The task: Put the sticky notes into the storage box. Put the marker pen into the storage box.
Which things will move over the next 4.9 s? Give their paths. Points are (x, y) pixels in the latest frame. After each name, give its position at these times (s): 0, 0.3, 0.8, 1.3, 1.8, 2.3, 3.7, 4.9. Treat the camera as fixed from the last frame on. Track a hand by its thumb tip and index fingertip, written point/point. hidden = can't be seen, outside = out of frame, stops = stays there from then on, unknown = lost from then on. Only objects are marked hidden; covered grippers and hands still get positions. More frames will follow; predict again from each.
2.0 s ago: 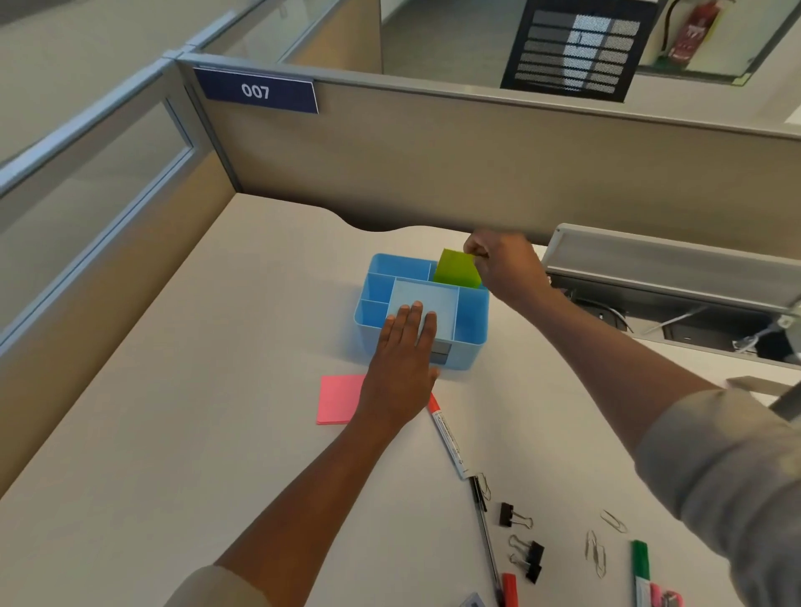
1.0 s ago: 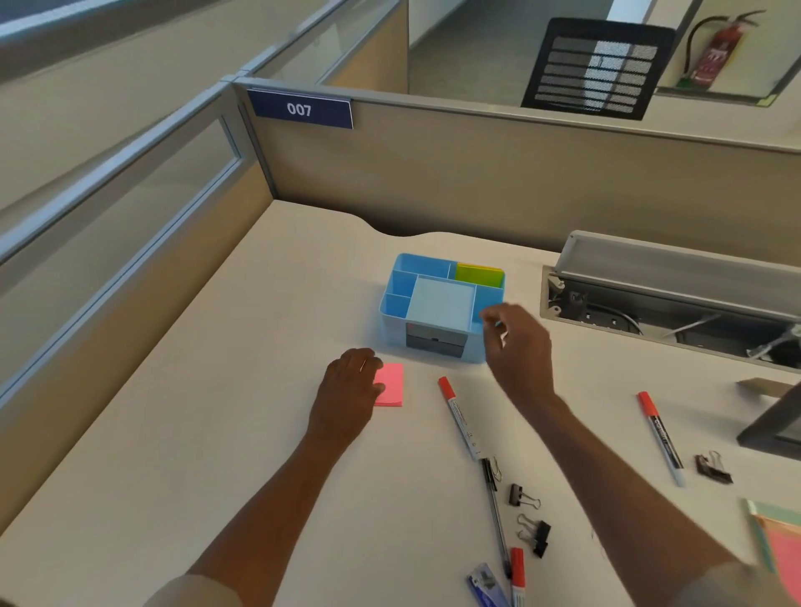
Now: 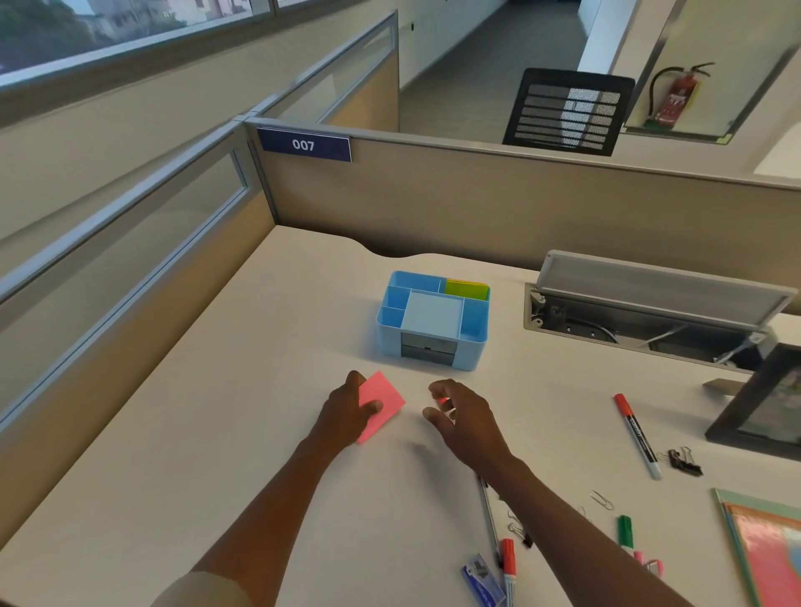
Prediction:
pink sticky note pad: (378, 405) (415, 385) (473, 303) (466, 264) (470, 273) (467, 289) stops
white marker with red cap: (448, 407) (448, 407) (448, 407) (448, 407) (448, 407) (448, 407) (455, 417) (498, 423)
left hand: (382, 400)/(364, 388) (423, 383)/(406, 365) (448, 319)/(437, 307) (456, 356)/(444, 312) (452, 358)/(441, 315) (447, 361)/(439, 321) (467, 417)/(436, 415) (486, 428)/(475, 436)
right hand: (425, 407)/(430, 390) (442, 380)/(441, 369) (518, 294)/(507, 288) (493, 247)/(485, 249) (501, 254)/(491, 256) (486, 277)/(483, 278) (549, 476)/(540, 449) (543, 455)/(541, 427)

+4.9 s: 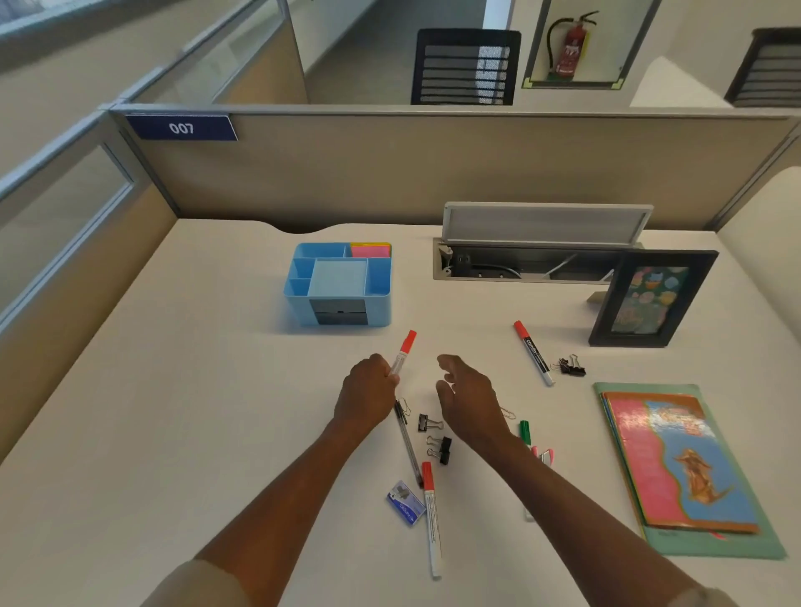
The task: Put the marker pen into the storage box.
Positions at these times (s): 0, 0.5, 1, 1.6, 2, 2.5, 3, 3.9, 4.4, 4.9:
white marker with red cap: (399, 362) (409, 345) (373, 229) (340, 223) (338, 236) (337, 244) stops
left hand: (396, 370)/(387, 379) (399, 353)/(398, 348) (358, 313)/(344, 271) (358, 311)/(343, 271) (358, 310)/(343, 271) (358, 308)/(342, 271) (359, 312)/(343, 273) (387, 378)/(375, 384) (424, 408)/(404, 416) (455, 405)/(447, 389)
right hand: (442, 381)/(440, 358) (415, 325)/(422, 307) (388, 208)/(390, 199) (345, 207)/(345, 202) (341, 218)/(343, 217) (341, 229)/(343, 227) (339, 234)/(340, 230) (425, 319)/(425, 311) (489, 402)/(485, 393) (548, 373)/(556, 369)

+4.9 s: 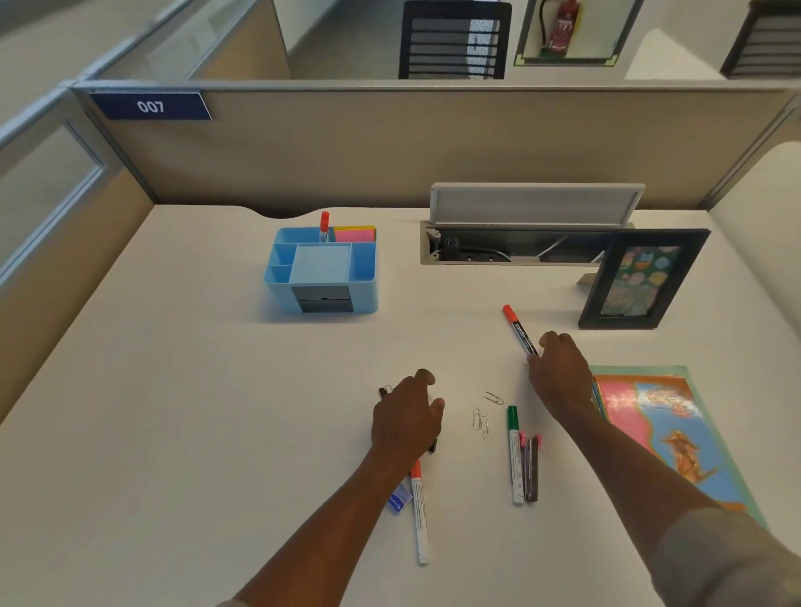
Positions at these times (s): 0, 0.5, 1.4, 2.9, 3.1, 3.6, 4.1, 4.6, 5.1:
black-labelled marker with red cap: (522, 334) (510, 336) (379, 288) (321, 236) stops
left hand: (441, 392)/(433, 377) (463, 376)/(462, 374) (381, 300)/(374, 288) (335, 310)/(319, 279) (330, 303)/(315, 274) (327, 299)/(319, 269) (454, 395)/(450, 398) (535, 458)/(497, 452) (511, 448)/(489, 447)
right hand: (537, 358)/(544, 354) (528, 361)/(531, 362) (369, 268)/(379, 242) (321, 220)/(320, 215) (320, 221)/(321, 211) (389, 287)/(394, 281) (506, 406)/(504, 389) (596, 450)/(589, 433) (594, 452)/(587, 437)

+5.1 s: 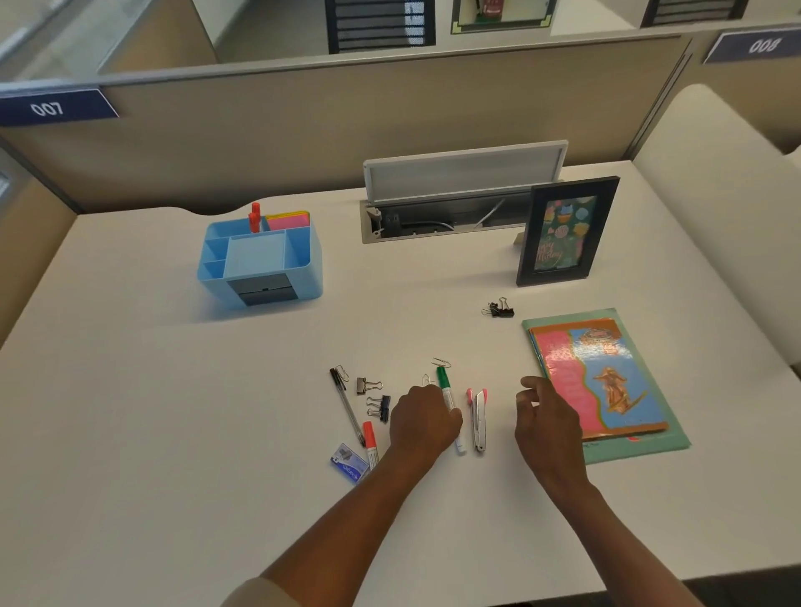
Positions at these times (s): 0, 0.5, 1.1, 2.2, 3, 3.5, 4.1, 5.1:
white marker with green cap: (451, 408) (437, 394) (371, 352) (227, 194) (242, 226) (248, 220) stops
white marker with red cap: (373, 457) (373, 457) (373, 457) (373, 457) (373, 457) (373, 457) (373, 457) (379, 474)
left hand: (457, 406)/(439, 408) (441, 406)/(430, 403) (372, 356)/(363, 357) (269, 300)/(249, 259) (262, 305)/(246, 258) (256, 306)/(244, 259) (319, 380)/(322, 361) (391, 485)/(368, 488)
right hand: (529, 396)/(523, 384) (497, 389)/(494, 374) (376, 333)/(377, 314) (228, 172)/(231, 163) (240, 208)/(240, 207) (274, 203)/(272, 203) (423, 355)/(417, 351) (410, 442)/(407, 441)

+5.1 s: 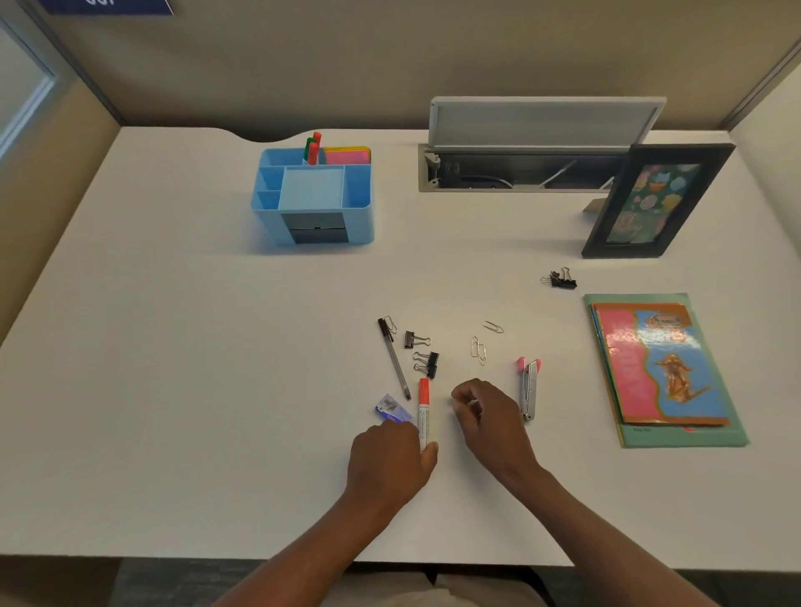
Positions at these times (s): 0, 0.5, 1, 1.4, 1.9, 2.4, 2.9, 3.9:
white marker with red cap: (423, 428) (434, 424) (436, 430) (424, 390) (365, 240) (303, 131) (296, 148) (302, 158)
left hand: (438, 441)/(411, 440) (449, 437)/(422, 439) (452, 446)/(427, 440) (424, 402)/(410, 398) (350, 265)/(337, 244) (327, 239)/(305, 189) (332, 238)/(307, 189) (319, 239)/(305, 192)
right hand: (458, 401)/(456, 401) (449, 400)/(450, 401) (444, 392)/(451, 388) (423, 356)/(429, 344) (371, 205)/(382, 193) (300, 96)/(312, 92) (298, 121)/(300, 118) (323, 142)/(320, 135)

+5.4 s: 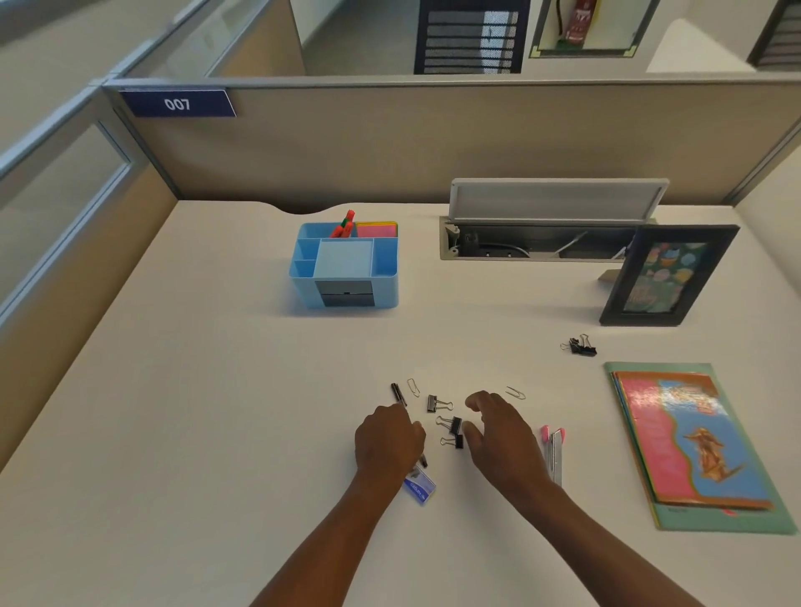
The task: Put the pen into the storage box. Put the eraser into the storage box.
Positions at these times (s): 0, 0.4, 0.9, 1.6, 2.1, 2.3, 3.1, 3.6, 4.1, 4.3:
ballpoint pen with black cap: (409, 423) (406, 410) (428, 335) (397, 217) (392, 248) stops
left hand: (415, 416)/(402, 426) (414, 411)/(406, 419) (431, 345)/(421, 342) (371, 308)/(355, 262) (363, 308)/(355, 262) (363, 308)/(355, 262) (363, 309)/(355, 262) (364, 318)/(357, 269) (451, 392)/(456, 366) (504, 428)/(502, 425)
right hand: (467, 421)/(468, 404) (451, 412)/(455, 396) (424, 311)/(431, 297) (406, 195)/(409, 191) (394, 225)/(397, 226) (395, 225)/(398, 225) (396, 230)/(403, 227) (430, 262)/(432, 259) (517, 388)/(513, 380) (558, 436)/(557, 426)

